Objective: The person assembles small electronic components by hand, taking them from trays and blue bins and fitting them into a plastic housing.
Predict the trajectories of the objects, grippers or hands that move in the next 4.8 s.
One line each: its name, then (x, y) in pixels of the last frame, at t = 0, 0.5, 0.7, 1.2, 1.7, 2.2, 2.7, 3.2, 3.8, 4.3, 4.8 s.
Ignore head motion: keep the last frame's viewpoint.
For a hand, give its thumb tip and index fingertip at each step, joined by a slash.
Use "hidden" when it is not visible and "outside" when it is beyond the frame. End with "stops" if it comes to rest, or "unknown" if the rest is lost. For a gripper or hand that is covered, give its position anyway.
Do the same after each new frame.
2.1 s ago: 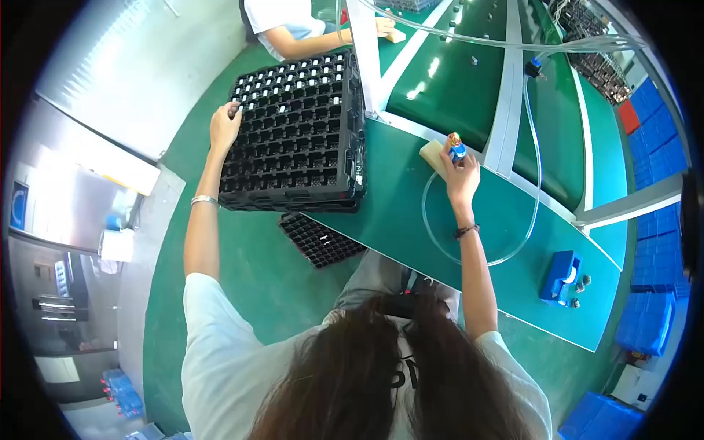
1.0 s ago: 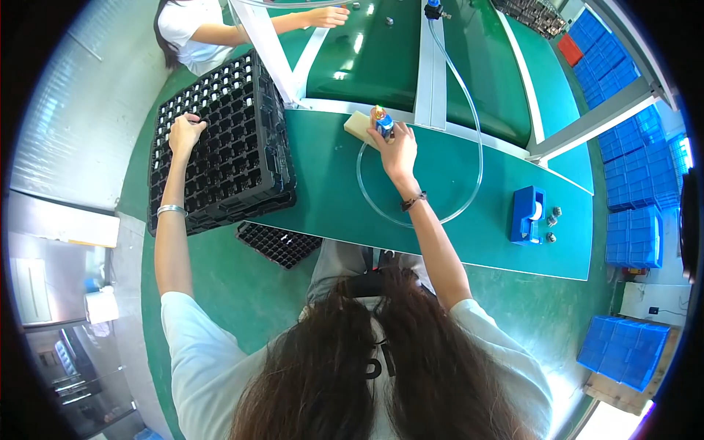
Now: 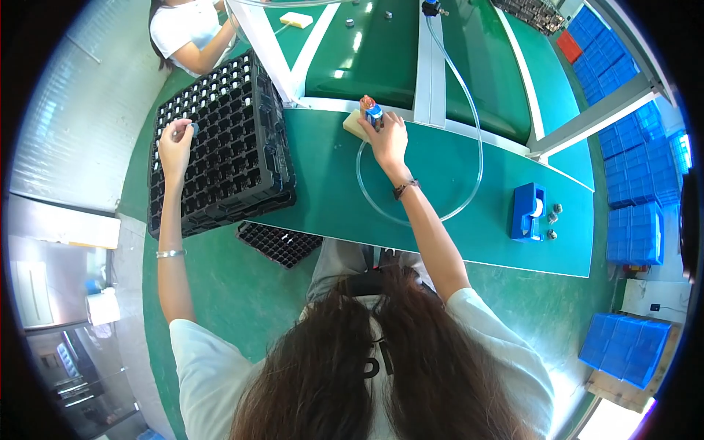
blue and orange handheld device: (372, 111) (385, 121) (383, 120) (392, 68) (387, 39) (390, 42) (396, 33) (389, 149) (386, 171) (387, 178) (389, 181)
small gray metal component: hidden hidden hidden (367, 70) hidden hidden hidden (378, 25) stops
small gray metal component: (192, 129) (219, 188) (246, 215) (297, 248) (297, 245) (285, 247) (259, 243) (347, 168) (362, 184) (361, 188) (359, 197)
left hand: (188, 127)/(188, 122) (213, 190)/(214, 180) (241, 216)/(243, 208) (293, 251)/(294, 242) (294, 249)/(294, 240) (283, 252)/(282, 243) (254, 240)/(262, 227) (356, 172)/(344, 146) (360, 187)/(350, 168) (354, 189)/(348, 174) (356, 194)/(353, 175)
right hand: (359, 121)/(380, 124) (373, 131)/(388, 129) (372, 130)/(388, 129) (381, 68)/(385, 72) (377, 38)/(388, 39) (382, 39)/(396, 38) (394, 28)/(394, 25) (387, 148)/(379, 141) (385, 170)/(376, 167) (388, 177)/(380, 173) (390, 178)/(379, 179)

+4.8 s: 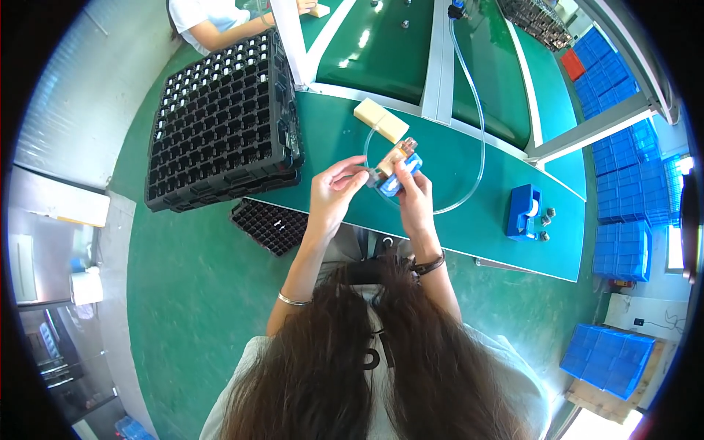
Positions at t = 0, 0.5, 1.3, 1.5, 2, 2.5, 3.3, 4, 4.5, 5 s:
blue and orange handheld device: (399, 167) (405, 168) (409, 148) (407, 112) (389, 106) (385, 104) (389, 108) (391, 109) (383, 101) (387, 104)
small gray metal component: (373, 177) (380, 178) (385, 151) (389, 121) hidden hidden hidden hidden hidden hidden
left hand: (367, 176)/(364, 158) (374, 178)/(370, 160) (384, 158)/(378, 143) (384, 123)/(372, 104) (355, 162)/(339, 136) (312, 217)/(294, 191) (318, 221)/(301, 194) (319, 224)/(303, 198) unknown
right hand: (401, 164)/(388, 164) (407, 167)/(397, 164) (396, 155)/(400, 147) (394, 121)/(402, 115) (377, 114)/(392, 110) (374, 112)/(391, 111) (378, 116)/(398, 112) (379, 117)/(398, 115) (370, 109)/(387, 105) (373, 113)/(391, 107)

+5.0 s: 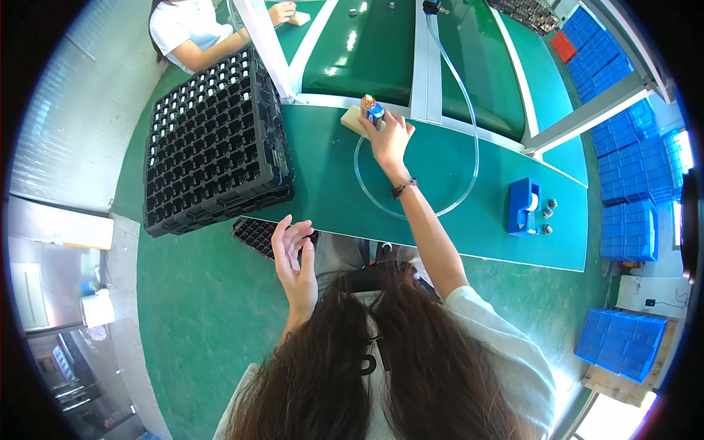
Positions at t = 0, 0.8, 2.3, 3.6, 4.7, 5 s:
blue and orange handheld device: (373, 110) (369, 97) (409, 58) (398, 173) (388, 178) (390, 177)
small gray metal component: hidden hidden (150, 167) (334, 196) (354, 187) (363, 188)
left hand: (309, 242)/(290, 218) (292, 241)/(273, 218) (152, 167)/(148, 169) (328, 195)/(344, 182) (363, 190)/(357, 180) (362, 189)/(362, 178)
right hand: (359, 120)/(378, 112) (359, 104)/(370, 97) (401, 52)/(409, 47) (399, 171)/(392, 163) (386, 180)/(381, 170) (392, 175)/(385, 169)

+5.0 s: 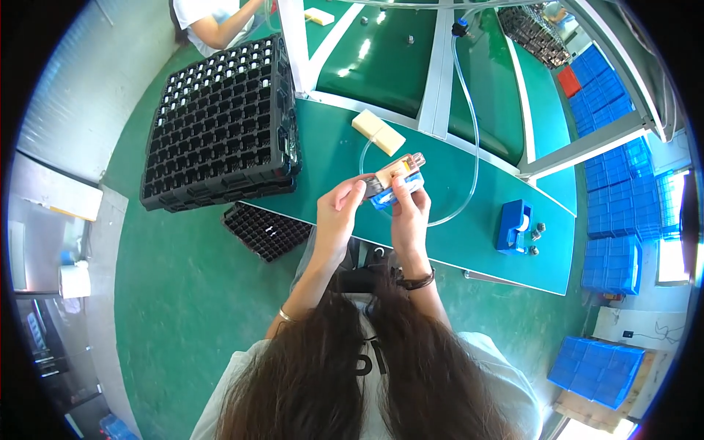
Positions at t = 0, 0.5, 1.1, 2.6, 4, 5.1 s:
blue and orange handheld device: (397, 180) (407, 179) (401, 183) (410, 168) (376, 111) (389, 120)
small gray metal component: (371, 187) (360, 182) (376, 186) (382, 167) hidden hidden
left hand: (369, 188)/(371, 178) (356, 184)/(357, 175) (368, 188)/(370, 178) (379, 174)/(378, 158) (314, 210)/(327, 201) (320, 215)/(332, 206)
right hand: (400, 179)/(393, 172) (411, 179)/(402, 171) (403, 182)/(398, 173) (405, 169)/(409, 152) (365, 119)/(382, 111) (377, 129)/(398, 121)

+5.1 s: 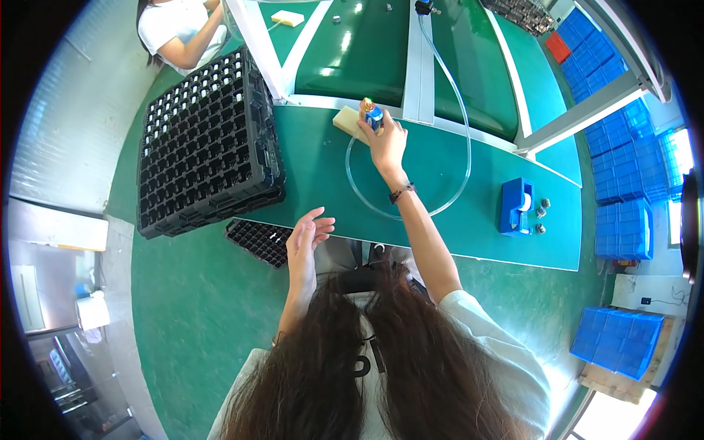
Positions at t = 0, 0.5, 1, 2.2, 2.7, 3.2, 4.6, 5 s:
blue and orange handheld device: (371, 113) (367, 110) (362, 107) (385, 33) (400, 27) (404, 86) (401, 27) (382, 27)
right hand: (359, 124)/(381, 113) (355, 119)/(373, 114) (351, 117)/(370, 108) (376, 34)/(383, 29) (395, 21)/(398, 15) (400, 84)/(408, 72) (391, 33)/(403, 24) (387, 30)/(380, 20)

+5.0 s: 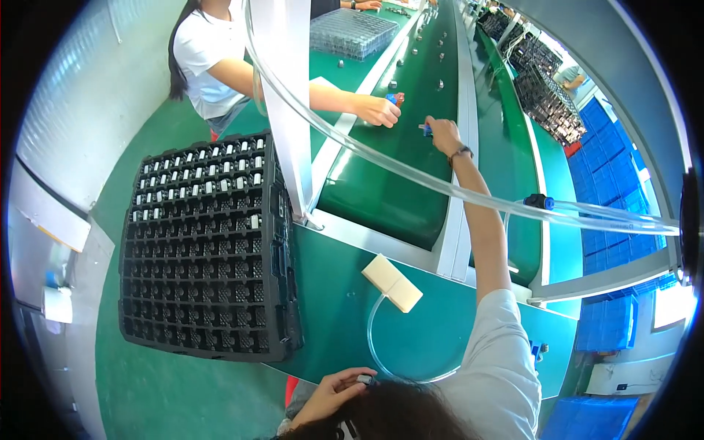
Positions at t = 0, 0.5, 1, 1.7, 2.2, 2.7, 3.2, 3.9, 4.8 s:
blue and orange handheld device: (429, 130) (425, 127) (446, 130) (438, 395) (446, 396) (442, 396) (458, 410) (448, 426) (432, 395)
small gray metal component: (366, 381) (363, 385) (353, 374) (397, 392) (413, 401) (408, 402) (380, 409) (414, 427) (402, 390)
left hand: (364, 387)/(373, 372) (361, 392)/(370, 377) (347, 373)/(356, 365) (399, 401)/(403, 376) (416, 412)/(421, 389) (410, 414)/(413, 389) (376, 415)/(385, 395) (409, 436)/(412, 419) (398, 389)/(400, 371)
right hand: (433, 135)/(430, 121) (420, 144)/(425, 126) (432, 127)/(439, 123) (448, 392)/(443, 368) (456, 396)/(452, 369) (452, 395)/(451, 369) (473, 412)/(474, 383) (459, 434)/(462, 396) (427, 402)/(437, 368)

